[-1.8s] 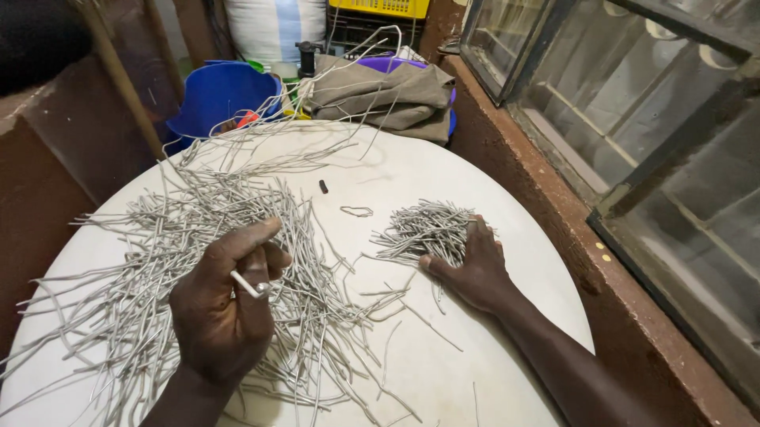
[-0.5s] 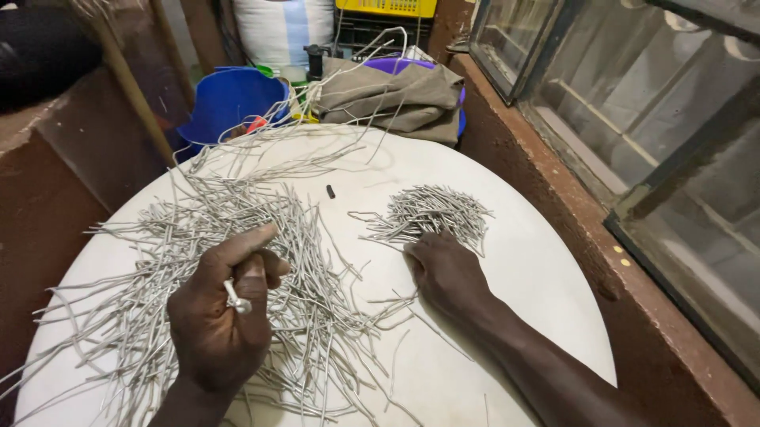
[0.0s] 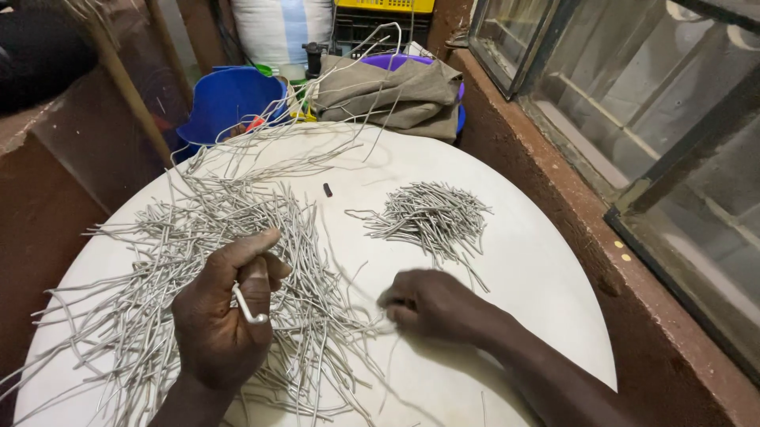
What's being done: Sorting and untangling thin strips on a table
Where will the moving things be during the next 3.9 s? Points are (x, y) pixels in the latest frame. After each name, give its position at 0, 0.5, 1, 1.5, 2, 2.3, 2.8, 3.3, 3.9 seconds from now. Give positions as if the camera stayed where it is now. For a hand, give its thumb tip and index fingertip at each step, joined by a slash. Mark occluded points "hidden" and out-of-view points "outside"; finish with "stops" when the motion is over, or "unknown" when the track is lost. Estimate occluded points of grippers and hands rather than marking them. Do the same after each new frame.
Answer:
long grey wire strip: (246, 308) (246, 312) (229, 313) (238, 314) (240, 313) (266, 316) (383, 321) (392, 266) (367, 274)
left hand: (256, 261)/(273, 233) (258, 262)/(274, 233) (249, 264)/(264, 234) (254, 263)/(271, 233) (254, 261)/(270, 233) (271, 268)/(284, 236) (359, 319)/(379, 277) (328, 289)/(327, 271) (308, 293)/(325, 255)
right hand: (391, 309)/(383, 314) (411, 275)/(398, 275) (420, 255)/(416, 232) (420, 262)/(466, 208) (483, 267)/(499, 282) (465, 277)/(483, 279) (409, 351)/(406, 334) (457, 281)/(490, 298) (401, 274)/(427, 292)

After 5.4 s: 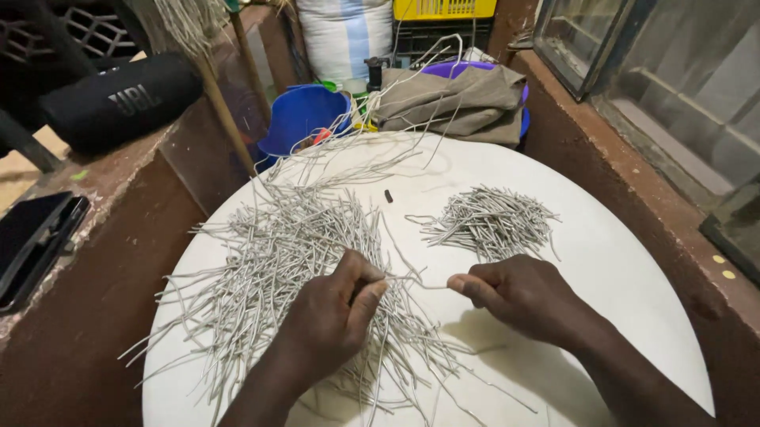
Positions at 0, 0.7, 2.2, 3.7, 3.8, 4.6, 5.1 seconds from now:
long grey wire strip: (419, 283) (430, 287) (412, 290) (420, 283) (417, 279) (418, 292) (423, 311)
left hand: (381, 287)/(373, 289) (400, 311)/(388, 307) (381, 284)/(379, 283) (403, 291)/(395, 298) (397, 286)/(389, 294) (396, 297)/(401, 292) (396, 303)/(405, 291)
right hand: (453, 281)/(481, 309) (467, 277)/(481, 291) (438, 291)/(456, 323) (443, 283)/(458, 291) (441, 282)/(456, 292) (454, 311)/(431, 303) (452, 326)/(432, 318)

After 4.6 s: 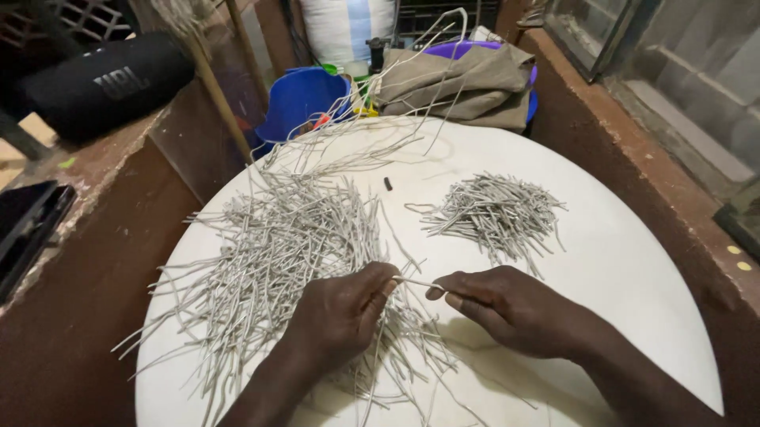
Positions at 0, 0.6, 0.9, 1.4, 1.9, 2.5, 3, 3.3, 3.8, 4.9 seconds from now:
long grey wire strip: (414, 282) (420, 301) (396, 284) (426, 296) (421, 304) (413, 290) (392, 274) (414, 304) (400, 268) (424, 278)
left hand: (391, 287)/(397, 282) (391, 293)/(401, 280) (383, 263)/(400, 262) (396, 305)/(418, 294) (383, 314)/(399, 289) (373, 300)/(391, 277) (380, 263)/(398, 255) (368, 306)/(392, 287) (368, 264)/(377, 254) (401, 291)/(395, 294)
right hand: (451, 302)/(428, 293) (449, 317)/(429, 308) (415, 302)/(393, 298) (463, 312)/(438, 301) (453, 321)/(434, 323) (439, 316)/(427, 315) (400, 307)/(384, 304) (442, 322)/(421, 314) (444, 293)/(421, 307) (449, 271)/(468, 304)

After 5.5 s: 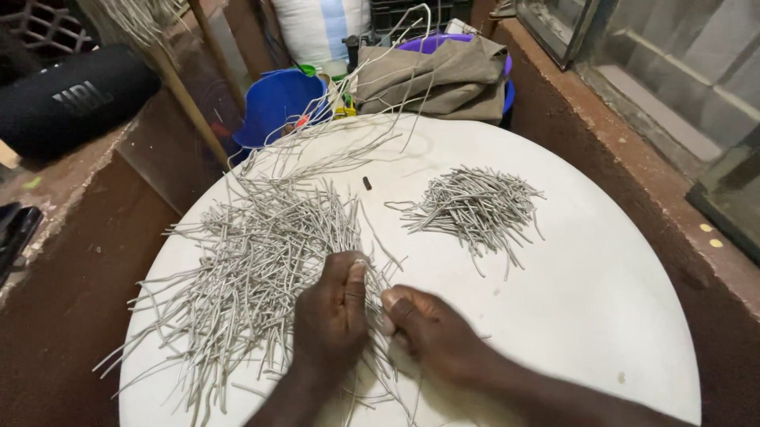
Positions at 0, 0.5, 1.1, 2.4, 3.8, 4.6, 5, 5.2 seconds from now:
long grey wire strip: (378, 279) (380, 279) (383, 273) (399, 292) (404, 272) (398, 278) (400, 265) (393, 263)
left hand: (358, 270)/(363, 264) (356, 274)/(367, 274) (359, 267)/(376, 270) (396, 307)/(388, 295) (400, 296)/(383, 306) (370, 312)/(385, 296) (385, 296)/(392, 287) (390, 294)/(389, 273)
right hand: (385, 294)/(390, 326) (397, 290)/(388, 316) (403, 281)/(388, 300) (422, 300)/(399, 286) (419, 272)/(416, 268) (422, 288)/(404, 288) (429, 265)/(411, 271) (417, 268)/(404, 272)

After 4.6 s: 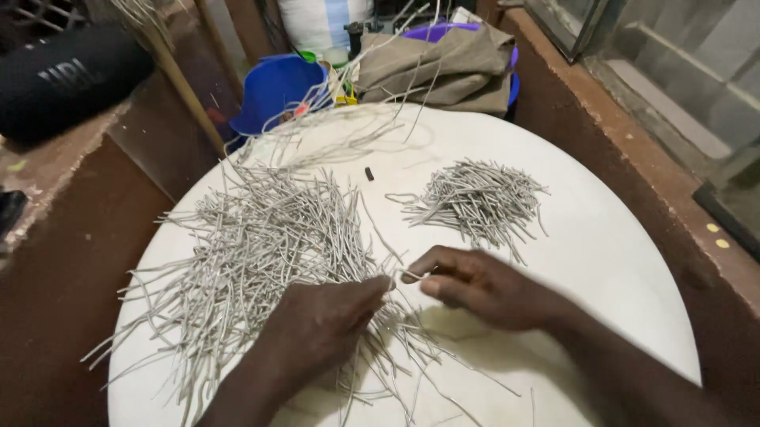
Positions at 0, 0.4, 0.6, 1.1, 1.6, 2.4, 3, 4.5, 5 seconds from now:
long grey wire strip: (400, 274) (403, 261) (396, 259) (400, 270) (392, 268) (391, 259) (392, 261) (386, 282) (383, 302)
left hand: (371, 308)/(386, 292) (387, 292)/(395, 283) (392, 290)/(391, 268) (371, 305)/(387, 287) (389, 293)/(391, 282) (385, 284)/(392, 268) (390, 297)/(392, 268) (320, 255)/(382, 271) (353, 261)/(382, 259)
right hand: (425, 285)/(406, 285) (434, 262)/(414, 267) (420, 264)/(406, 268) (433, 277)/(411, 272) (405, 279)/(391, 279) (400, 272)/(387, 248) (396, 279)/(380, 251) (401, 287)/(412, 314) (401, 310)/(408, 329)

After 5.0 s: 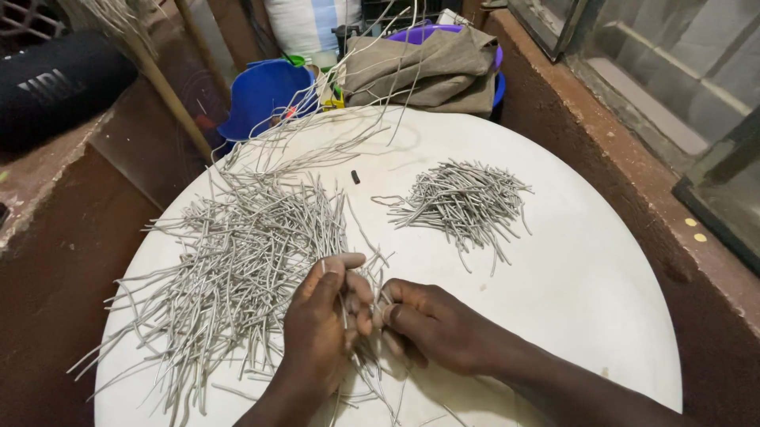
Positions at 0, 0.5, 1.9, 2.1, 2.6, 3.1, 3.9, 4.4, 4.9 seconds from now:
long grey wire strip: (366, 304) (362, 307) (367, 289) (364, 281) (450, 227) hidden hidden hidden hidden
wavy grey wire strip: (362, 232) (362, 232) (362, 232) (362, 232) (362, 232) (362, 232) (380, 241) (382, 285) (363, 274)
left hand: (335, 264)/(365, 261) (331, 262)/(345, 242) (333, 262)/(352, 237) (337, 263)/(359, 236) (352, 264)/(352, 232) (275, 239)/(284, 224) (326, 256)/(329, 234) (362, 292)/(364, 297) (353, 279)/(360, 279)
right hand: (384, 311)/(391, 329) (369, 312)/(389, 338) (360, 314)/(362, 305) (359, 304)/(369, 296) (448, 225)/(455, 259) (468, 222)/(480, 207) (435, 249)/(439, 255) (403, 285)/(405, 295) (379, 281)/(373, 294)

